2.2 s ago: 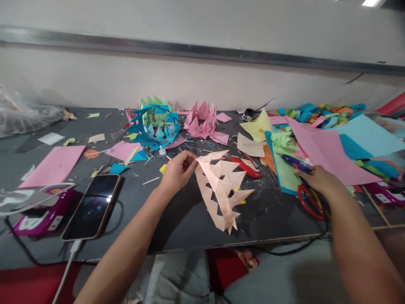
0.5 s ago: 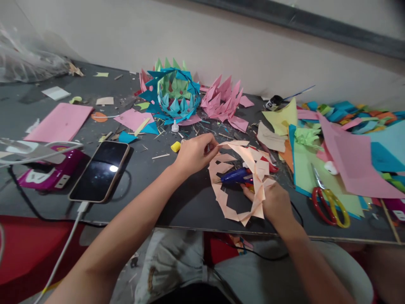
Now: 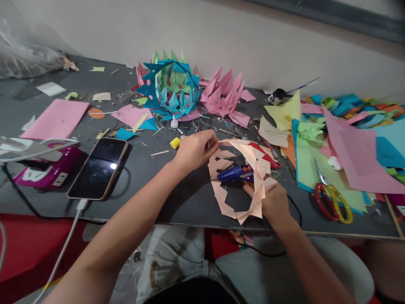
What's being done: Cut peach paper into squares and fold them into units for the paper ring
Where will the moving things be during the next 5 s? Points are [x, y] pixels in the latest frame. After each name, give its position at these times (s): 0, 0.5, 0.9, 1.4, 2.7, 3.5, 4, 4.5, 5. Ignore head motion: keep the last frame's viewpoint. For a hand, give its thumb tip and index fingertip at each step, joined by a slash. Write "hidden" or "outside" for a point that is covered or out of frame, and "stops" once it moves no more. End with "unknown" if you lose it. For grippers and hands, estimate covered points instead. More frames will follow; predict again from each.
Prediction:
peach paper ring: [242, 180] [243, 181] [244, 181] [244, 180] [249, 178] [250, 177] [247, 174] [237, 168] [236, 168]
blue hot glue gun: [238, 174] [241, 173] [244, 172] [256, 174] [254, 188] [264, 185] [302, 180] [317, 170] [332, 161]
left hand: [217, 145]/[214, 147] [218, 145]/[215, 147] [218, 144]/[215, 147] [218, 144]/[214, 147] [222, 144]/[219, 146] [221, 144]/[218, 146] [218, 142]/[216, 144] [213, 135]/[209, 137] [211, 134]/[208, 137]

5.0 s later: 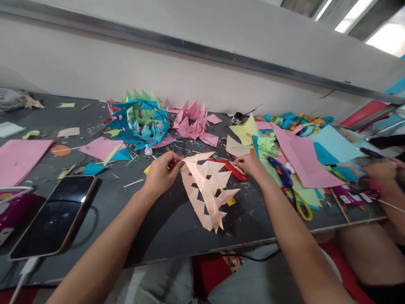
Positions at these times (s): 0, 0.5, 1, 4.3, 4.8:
peach paper ring: [208, 189] [208, 189] [206, 187] [215, 200] [218, 199]
small folded peach paper unit: [233, 163] [239, 164] [232, 185] hidden hidden
left hand: [181, 161]/[180, 164] [182, 162]/[180, 164] [180, 160]/[180, 162] [193, 169]/[190, 172] [193, 169]/[191, 170]
right hand: [234, 162]/[234, 165] [240, 157]/[244, 159] [230, 189]/[233, 185] unknown

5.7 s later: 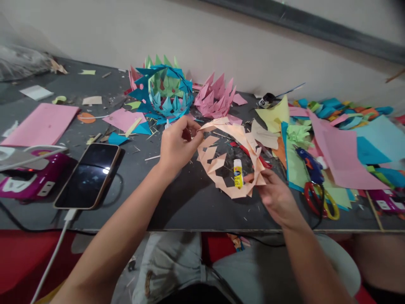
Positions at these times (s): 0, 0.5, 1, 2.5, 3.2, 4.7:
peach paper ring: [232, 157] [235, 148] [219, 152] [203, 149] [202, 147] [209, 156]
left hand: [200, 133]/[198, 133] [204, 139]/[204, 138] [196, 148]/[187, 149] [184, 166]/[198, 163] [184, 169]/[195, 166] [188, 182]/[190, 174]
right hand: [266, 195]/[252, 170] [251, 174]/[251, 160] [229, 176]/[231, 161] [227, 177]/[227, 158] [232, 167]/[231, 151] [241, 164]/[238, 160]

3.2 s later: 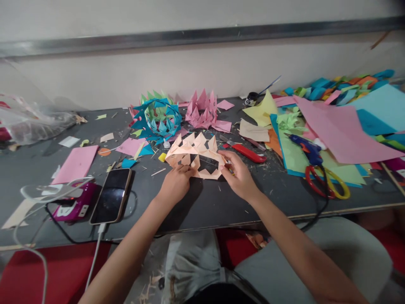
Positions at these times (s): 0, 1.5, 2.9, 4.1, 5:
peach paper ring: [196, 155] [204, 175] [222, 167] [220, 172] [205, 158]
left hand: [185, 177]/[195, 173] [189, 187]/[191, 180] [204, 189]/[192, 174] [197, 187]/[189, 172] [186, 179]/[182, 173]
right hand: [221, 167]/[217, 154] [230, 163]/[229, 160] [234, 162]/[229, 157] [235, 162]/[228, 157] [265, 177]/[262, 165]

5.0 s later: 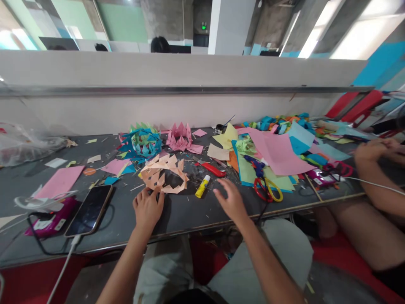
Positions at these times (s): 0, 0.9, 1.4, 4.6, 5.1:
peach paper ring: [165, 173] [165, 173] [165, 173] [165, 173] [136, 173]
large peach paper sheet: hidden hidden hidden [221, 224] [207, 226]
left hand: [161, 193]/[159, 188] [239, 190]/[243, 187] [244, 178]/[245, 175] [173, 217]/[179, 215] [170, 191]/[168, 182]
right hand: [218, 188]/[218, 179] [239, 175]/[252, 164] [253, 172]/[255, 166] [236, 213]/[236, 210] unknown

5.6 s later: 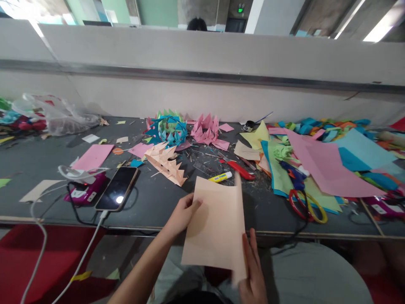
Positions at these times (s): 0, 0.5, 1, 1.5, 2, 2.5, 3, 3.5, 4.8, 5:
large peach paper sheet: [216, 226] [219, 225] [220, 231] [222, 241] [229, 242] [229, 243] [232, 214] [230, 219] [216, 198] [216, 199]
left hand: [205, 198]/[207, 198] [214, 206]/[212, 208] [215, 210]/[213, 220] [220, 219]/[211, 232] [223, 221]/[215, 234] [223, 224]/[220, 237] [200, 210]/[197, 218] [199, 210]/[197, 214] [200, 193]/[199, 188] [210, 214]/[199, 188]
right hand: [239, 261]/[239, 237] [221, 280]/[230, 244] [247, 206]/[247, 189] [224, 194]/[224, 203] [227, 199]/[224, 203] [226, 201]/[222, 206] [250, 183]/[249, 186] [249, 188]/[248, 191] [231, 179]/[232, 183] [233, 179]/[234, 181]

